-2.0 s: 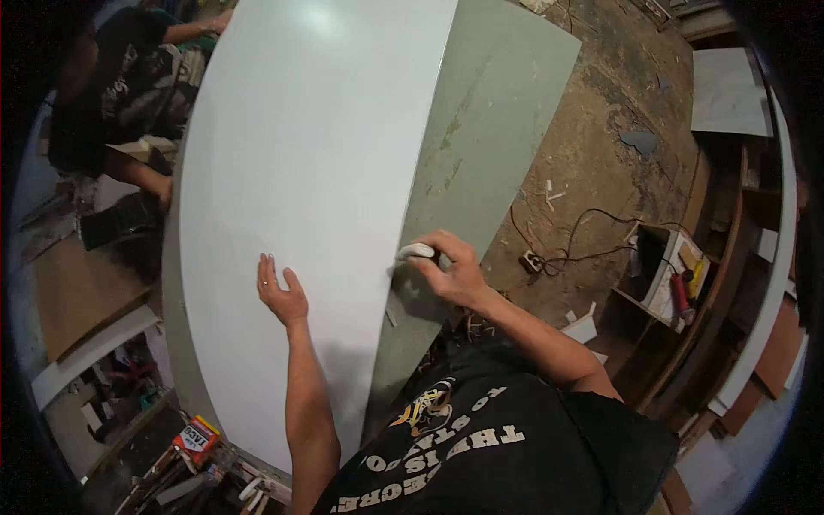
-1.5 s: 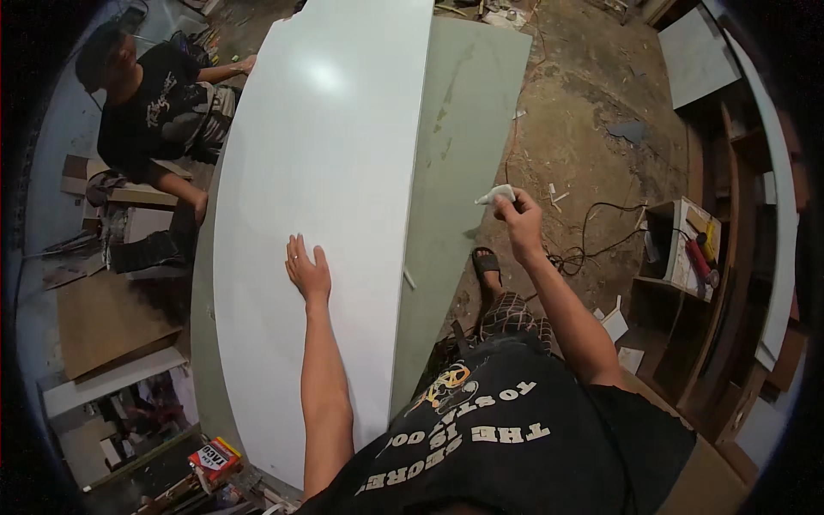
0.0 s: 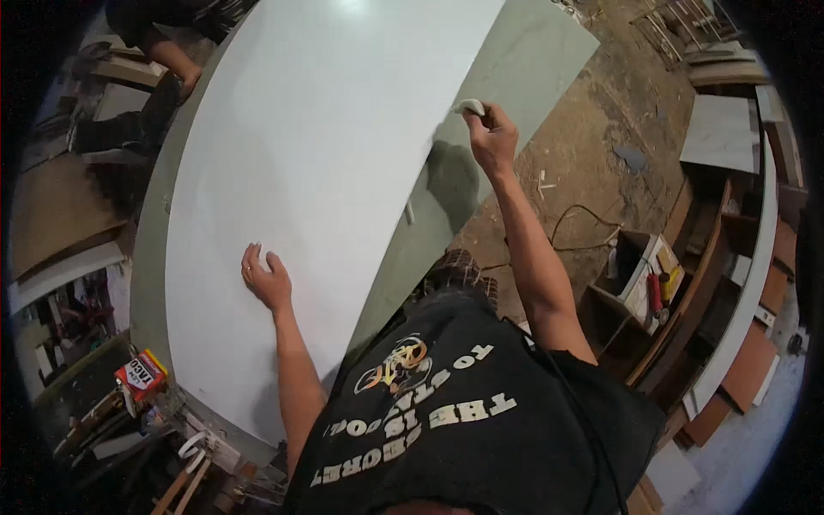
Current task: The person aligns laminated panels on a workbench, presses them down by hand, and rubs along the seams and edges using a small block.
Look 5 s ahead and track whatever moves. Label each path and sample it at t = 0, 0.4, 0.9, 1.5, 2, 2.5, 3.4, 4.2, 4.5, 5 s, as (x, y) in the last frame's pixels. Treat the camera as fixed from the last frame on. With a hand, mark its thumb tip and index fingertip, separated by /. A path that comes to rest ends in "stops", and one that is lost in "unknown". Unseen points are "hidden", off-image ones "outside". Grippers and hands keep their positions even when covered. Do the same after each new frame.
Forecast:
small folded whitish sanding pad: (470, 107) (465, 108) (455, 114) (426, 177) (425, 183) (408, 215) (446, 120) (436, 150) (426, 177) (423, 200)
right hand: (470, 116)/(472, 108) (468, 113)/(468, 105) (454, 120)/(456, 112) (428, 186)/(427, 172) (428, 194)/(428, 179) (412, 232)/(408, 216) (443, 126)/(447, 118) (435, 156)/(434, 152) (424, 182)/(427, 174) (421, 206)/(425, 196)

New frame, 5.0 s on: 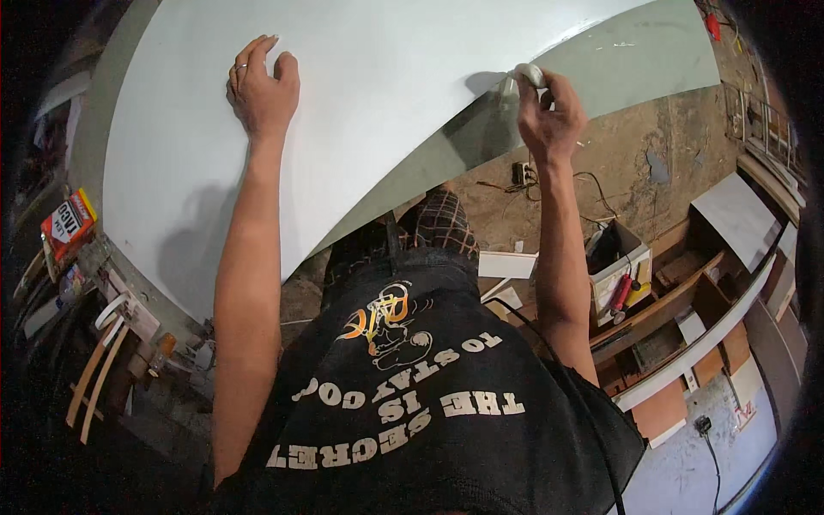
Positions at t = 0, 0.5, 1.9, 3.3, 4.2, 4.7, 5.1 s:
small folded whitish sanding pad: (529, 75) (409, 173) (387, 199) (392, 227) (366, 218) (356, 217) (355, 217)
left hand: (283, 54)/(274, 39) (289, 52)/(278, 35) (299, 47)/(289, 33) (210, 255)/(198, 240) unknown
right hand: (523, 79)/(533, 72) (413, 187)/(410, 167) (389, 210)/(387, 198) (392, 234)/(395, 221) (364, 221)/(367, 214) (352, 219)/(360, 213) (349, 217)/(362, 210)

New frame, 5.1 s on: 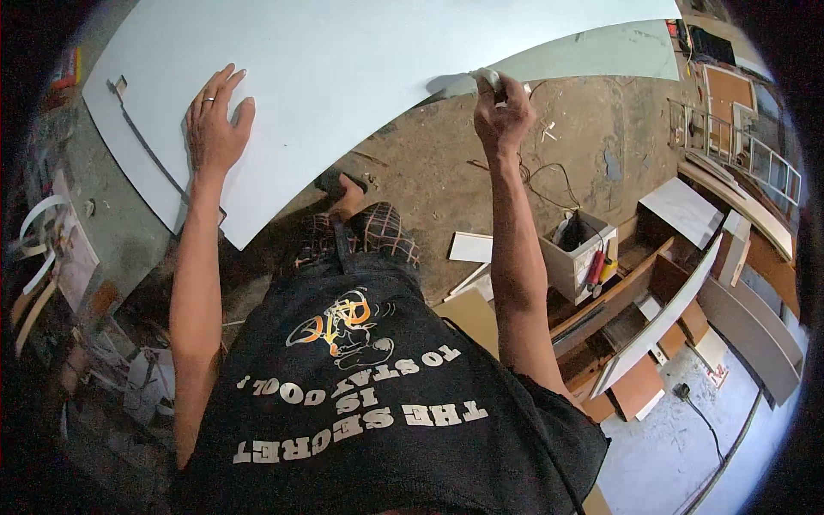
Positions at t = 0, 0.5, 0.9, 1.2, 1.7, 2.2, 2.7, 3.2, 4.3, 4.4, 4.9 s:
small folded whitish sanding pad: (487, 79) (481, 84) (482, 82) (393, 129) (291, 212) (251, 266) (477, 304) (460, 223) (511, 231) (517, 226) (566, 186)
left hand: (245, 99)/(240, 71) (247, 101)/(242, 73) (247, 99)/(243, 71) (245, 100)/(240, 72) (248, 95)/(240, 71) (261, 89)/(250, 61) (247, 103)/(241, 77) (354, 118)/(354, 48) (449, 74)/(484, 8) (429, 83)/(460, 10) (376, 105)/(388, 18)
right hand: (484, 75)/(495, 74) (475, 83)/(486, 81) (472, 82)/(482, 81) (389, 133)/(397, 125) (303, 227)/(290, 207) (263, 280)/(245, 266) (475, 304)/(476, 298) (457, 225)/(461, 222) (509, 233)/(510, 231) (518, 227)/(518, 225) (568, 187)/(568, 184)

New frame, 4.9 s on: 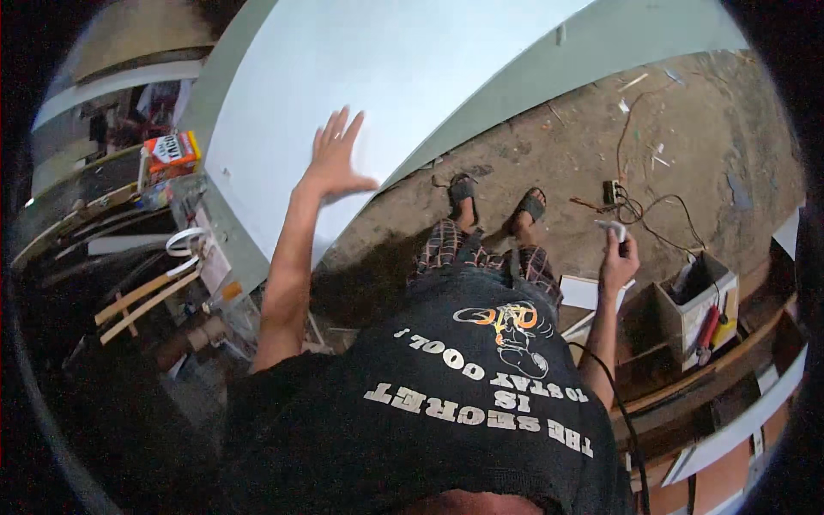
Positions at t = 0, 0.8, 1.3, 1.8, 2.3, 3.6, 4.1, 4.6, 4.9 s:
small folded whitish sanding pad: (614, 229) (505, 157) (350, 242) (316, 246) (233, 210) (228, 187) (226, 188) (266, 237) (277, 249)
left hand: (375, 185)/(360, 112) (414, 339)/(415, 344) (282, 283)/(288, 279) (277, 273)/(289, 270) (254, 276)/(241, 275) (233, 250)/(228, 251) (235, 244)/(232, 245) stops
right hand: (615, 231)/(618, 226) (505, 158)/(503, 157) (350, 245)/(351, 240) (314, 248)/(317, 241) (232, 214)/(234, 206) (230, 189)/(227, 188) (228, 189)/(226, 189) (269, 239)/(266, 239) (280, 252)/(276, 251)

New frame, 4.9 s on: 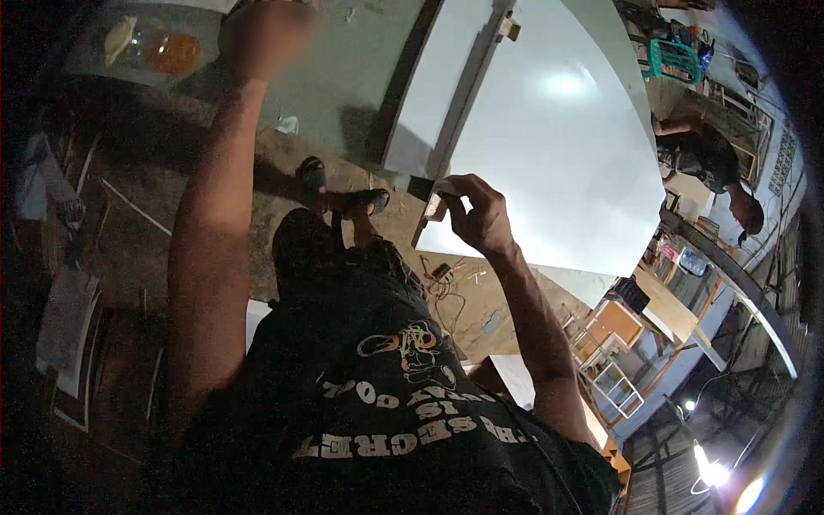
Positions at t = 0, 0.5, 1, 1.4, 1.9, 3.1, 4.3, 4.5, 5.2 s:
small folded whitish sanding pad: (448, 187) (541, 26) (534, 5) outside outside (535, 13) (531, 12) (535, 15) (533, 19)
right hand: (446, 194)/(444, 185) (546, 30)/(539, 23) (534, 4)/outside (532, 2)/outside outside (535, 15)/(531, 8) (532, 16)/(529, 10) (537, 18)/(535, 12) (540, 24)/(536, 18)

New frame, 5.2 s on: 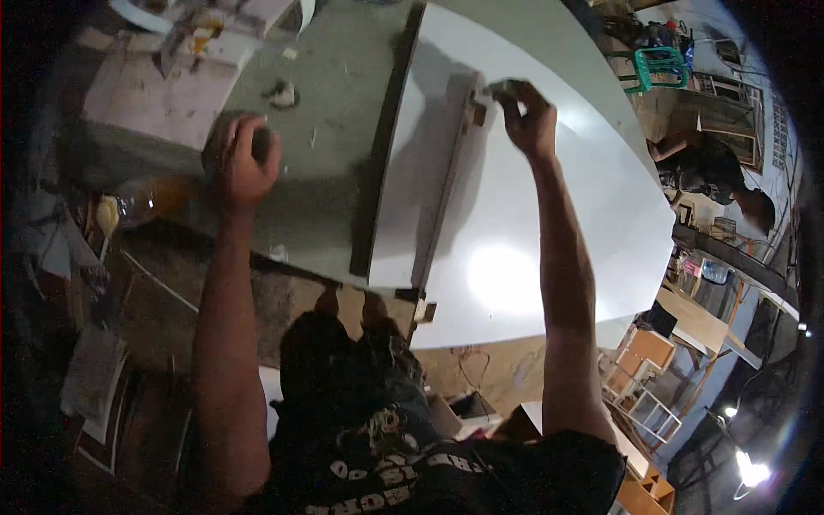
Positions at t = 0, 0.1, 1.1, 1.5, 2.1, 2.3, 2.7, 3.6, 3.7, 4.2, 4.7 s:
small folded whitish sanding pad: (498, 89) (516, 102) (511, 403) (503, 420) (515, 414) (513, 422) (515, 418) (511, 401) (510, 401) (502, 397) (502, 401)
left hand: (275, 138)/(265, 118) (277, 138)/(267, 117) (476, 91)/(490, 36) (465, 73)/(458, 21) (464, 80)/(467, 22) (450, 88)/(457, 31) (457, 94)/(461, 34) (513, 110)/(535, 61) (522, 121)/(551, 78) (514, 107)/(548, 68) (510, 106)/(540, 63)
right hand: (506, 93)/(501, 86) (519, 101)/(515, 96) (512, 405)/(512, 399) (505, 421)/(505, 417) (516, 418)/(518, 414) (514, 423)/(518, 420) (514, 422)/(519, 420) (512, 408)/(515, 403) (510, 407)/(513, 402) (502, 401)/(504, 397) (503, 406)/(505, 400)

